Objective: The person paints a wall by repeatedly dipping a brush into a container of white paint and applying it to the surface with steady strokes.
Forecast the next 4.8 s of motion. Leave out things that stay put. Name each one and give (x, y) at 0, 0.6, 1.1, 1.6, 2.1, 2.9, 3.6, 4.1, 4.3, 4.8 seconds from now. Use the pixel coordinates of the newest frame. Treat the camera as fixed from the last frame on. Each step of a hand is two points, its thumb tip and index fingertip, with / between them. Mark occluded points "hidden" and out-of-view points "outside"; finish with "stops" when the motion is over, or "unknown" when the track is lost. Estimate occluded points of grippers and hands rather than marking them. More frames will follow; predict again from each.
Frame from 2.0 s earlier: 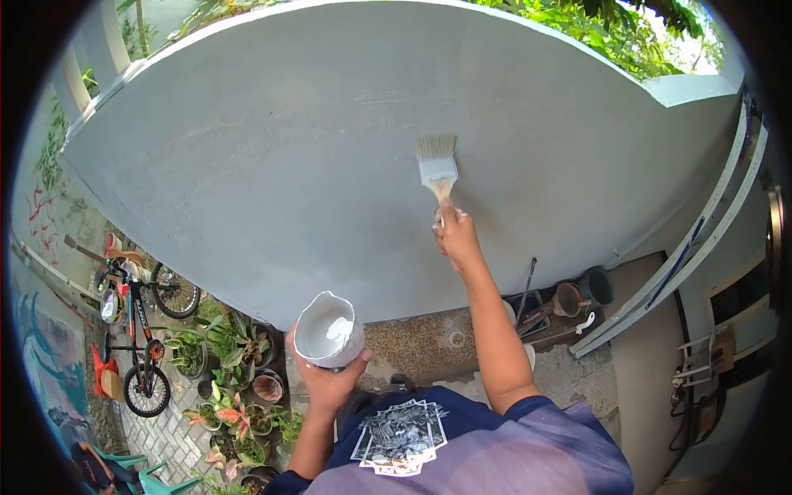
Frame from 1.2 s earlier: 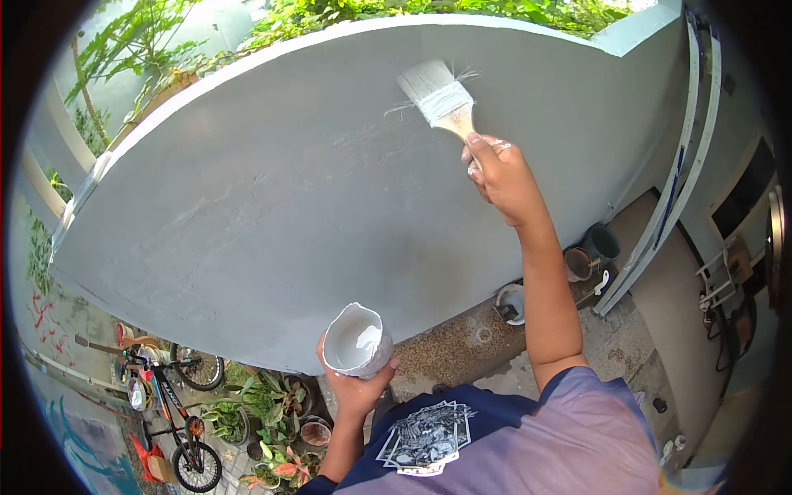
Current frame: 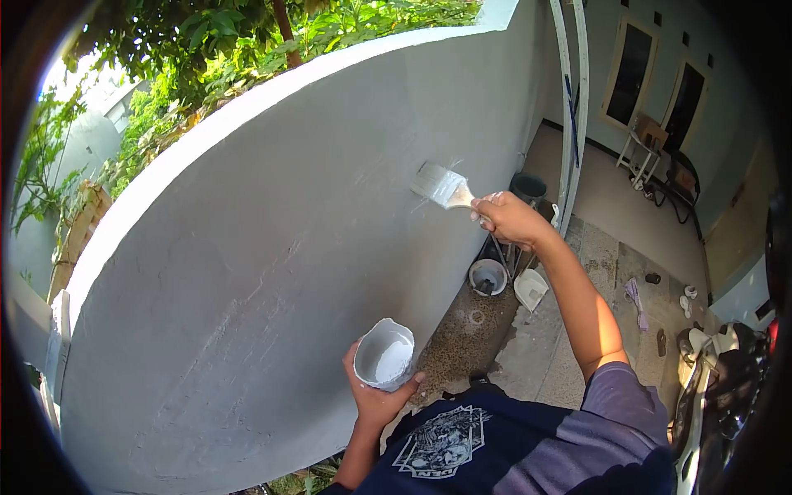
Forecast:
wide paintbrush with wooden handle: (449, 189) (438, 139) (433, 124) (431, 156) (433, 90) (433, 139) (443, 215) (444, 82) (431, 204) (433, 76)
cut plastic paint container: (385, 355) (373, 367) (371, 372) (369, 374) (372, 376) (371, 380) (377, 381) (377, 385) (373, 386) (386, 383)
left hand: (424, 376)/(364, 339) (411, 387)/(352, 352) (410, 390)/(351, 357) (406, 391)/(347, 362) (408, 394)/(349, 364) (409, 397)/(349, 367) (414, 398)/(355, 369) (417, 402)/(354, 372) (413, 403)/(351, 374) (423, 402)/(363, 370)
right hand: (472, 200)/(472, 219) (463, 157)/(467, 182) (467, 137)/(485, 143) (460, 184)/(470, 188) (471, 123)/(485, 129) (462, 141)/(481, 145) (469, 219)/(478, 217) (479, 115)/(493, 128) (457, 224)/(463, 220) (463, 109)/(478, 121)

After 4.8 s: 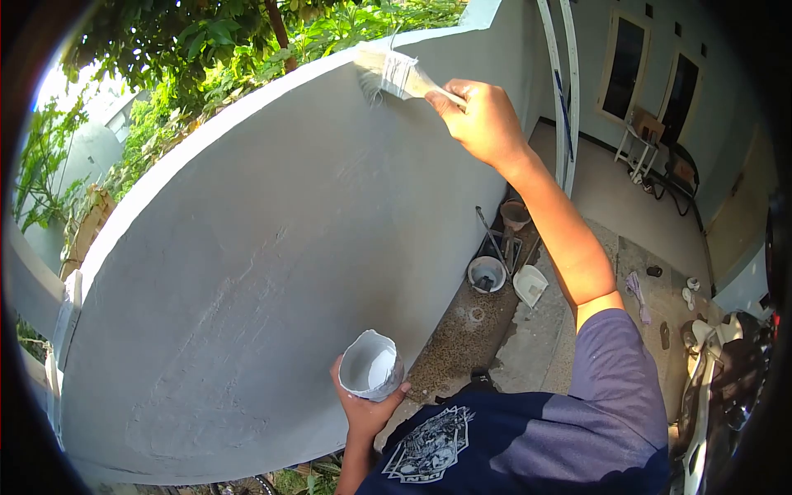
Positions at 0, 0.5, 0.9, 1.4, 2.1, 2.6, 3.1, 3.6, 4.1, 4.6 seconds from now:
wide paintbrush with wooden handle: (400, 75) (424, 244) (397, 105) (418, 217) (437, 251) (401, 127) (421, 213) (410, 183) (419, 69) (417, 221)
cut plastic paint container: (371, 366) (371, 370) (370, 374) (359, 377) (363, 376) (369, 375) (364, 375) (363, 375) (365, 369) (352, 371)
left hand: (407, 385)/(350, 354) (408, 388)/(351, 359) (407, 391)/(350, 363) (399, 395)/(343, 366) (402, 396)/(347, 364) (408, 395)/(352, 362) (402, 394)/(346, 362) (402, 395)/(346, 362) (402, 390)/(347, 357) (390, 389)/(336, 360)
right hand: (428, 103)/(445, 113) (446, 242)/(454, 236) (427, 128)/(443, 138) (443, 219)/(454, 214) (456, 251)/(465, 248) (427, 153)/(442, 162) (443, 223)/(452, 219) (425, 206)/(437, 211) (457, 100)/(467, 101) (435, 236)/(445, 236)

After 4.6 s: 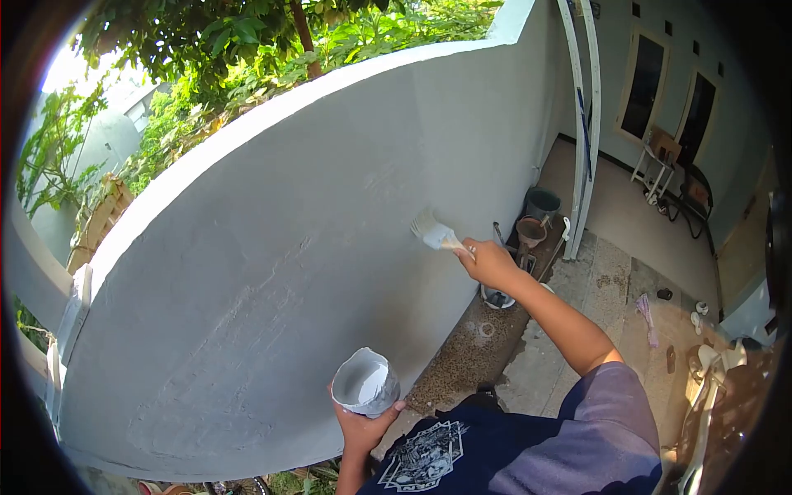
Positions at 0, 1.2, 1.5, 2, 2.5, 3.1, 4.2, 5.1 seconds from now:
wide paintbrush with wooden handle: (439, 236) (458, 301) (445, 180) (441, 273) (541, 276) (640, 274) (631, 254) (639, 245)
cut plastic paint container: (365, 384) (372, 367) (373, 371) (406, 366) (510, 332) (593, 297) (599, 273) (595, 274)
left hand: (402, 404)/(350, 372) (407, 390)/(357, 356) (409, 392)/(356, 357) (443, 386)/(388, 352) (540, 350)/(487, 317) (598, 314)/(581, 290) (604, 290)/(592, 267) (595, 290)/(588, 266)
right hand: (457, 253)/(466, 253) (461, 301)/(471, 296) (460, 194)/(477, 191) (454, 290)/(462, 287) (565, 293)/(556, 291) (675, 272)/(662, 257) (654, 272)/(646, 251) (663, 258)/(656, 237)

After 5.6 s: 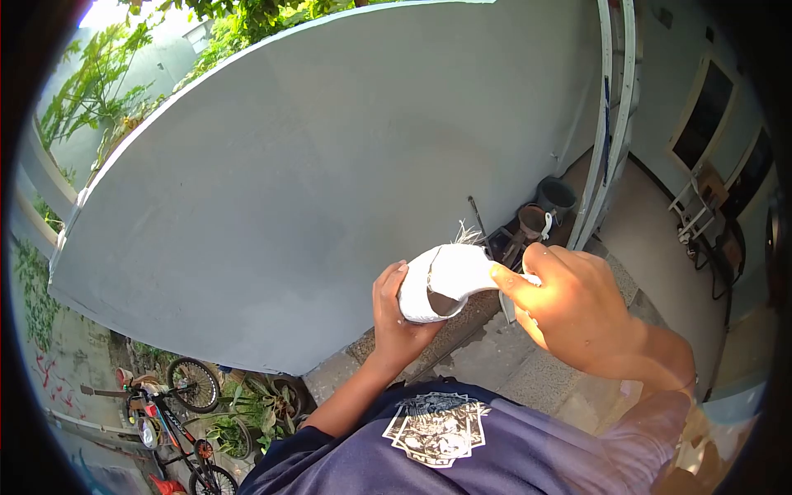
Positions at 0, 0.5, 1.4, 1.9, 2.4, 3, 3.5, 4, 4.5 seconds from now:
wide paintbrush with wooden handle: (464, 270) (477, 275) (473, 217) (381, 185) (293, 116) (308, 161) (270, 88) (297, 148) (278, 106)
cut plastic paint container: (431, 285) (427, 287) (397, 278) (303, 287) (245, 277) (238, 274) (232, 275) (228, 284) hidden
left hand: (442, 309)/(405, 268) (438, 310)/(402, 269) (429, 307)/(373, 263) (335, 305)/(285, 278) (269, 294)/(233, 265) (252, 296)/(229, 259) (248, 298)/(225, 260) (244, 307)/(219, 269) unknown
right hand: (531, 299)/(503, 268) (546, 308)/(521, 273) (514, 246)/(496, 236) (399, 215)/(404, 199) (307, 143)/(315, 125) (317, 173)/(329, 163) (283, 103)/(293, 93) (307, 159)/(316, 148) (291, 126)/(299, 114)

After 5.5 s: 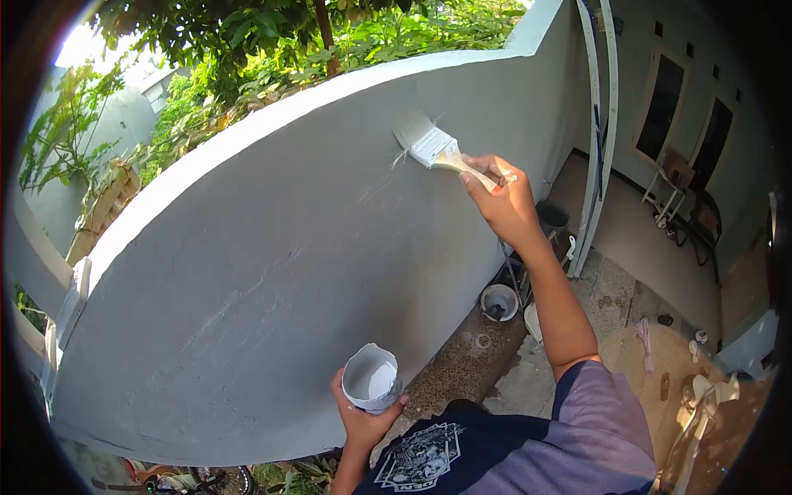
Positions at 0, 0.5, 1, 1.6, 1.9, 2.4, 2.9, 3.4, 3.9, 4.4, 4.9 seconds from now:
wide paintbrush with wooden handle: (434, 147) (440, 210) (437, 195) (454, 151) (438, 230) (444, 193) (433, 273) (469, 164) (433, 285) (458, 188) (440, 307)
cut plastic paint container: hidden hidden (369, 386) (379, 381) (378, 379) (386, 381) (371, 386) (385, 379) (379, 381) (390, 376) (378, 383)
right hand: (467, 175)/(464, 164) (467, 223)/(467, 212) (462, 226)/(465, 215) (483, 176)/(482, 160) (455, 254)/(456, 242) (470, 214)/(466, 191) (449, 295)/(447, 280) (481, 209)/(482, 184) (445, 308)/(447, 286) (474, 223)/(475, 201) (453, 320)/(453, 306)

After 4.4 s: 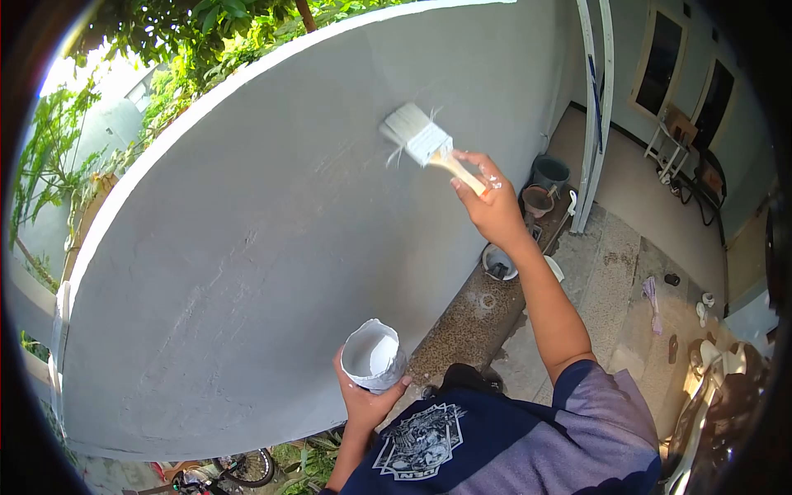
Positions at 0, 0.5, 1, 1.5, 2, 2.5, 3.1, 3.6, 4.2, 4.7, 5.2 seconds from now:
wide paintbrush with wooden handle: (429, 145) (432, 273) (410, 146) (420, 253) (425, 267) (415, 138) (420, 232) (417, 209) (427, 201) (422, 251) (423, 180)
cut plastic paint container: (374, 356) (362, 364) (363, 360) (345, 374) (357, 373) (349, 381) (349, 391) (359, 379) (351, 373) (364, 372) (348, 378)
left hand: (411, 379)/(354, 342) (402, 385)/(343, 351) (401, 381)/(343, 347) (387, 393)/(326, 360) (397, 396)/(342, 359) (390, 402)/(339, 369) (389, 411)/(341, 380) (399, 402)/(353, 368) (390, 391)/(350, 359) (404, 396)/(365, 359) (387, 399)/(351, 368)
right hand: (451, 182)/(451, 158) (446, 287)/(446, 271) (434, 185)/(438, 162) (437, 270)/(437, 256) (439, 287)/(442, 277) (448, 176)/(450, 161) (435, 238)/(436, 221) (435, 232)/(439, 246) (449, 212)/(450, 232) (432, 265)/(435, 278) (446, 201)/(452, 222)

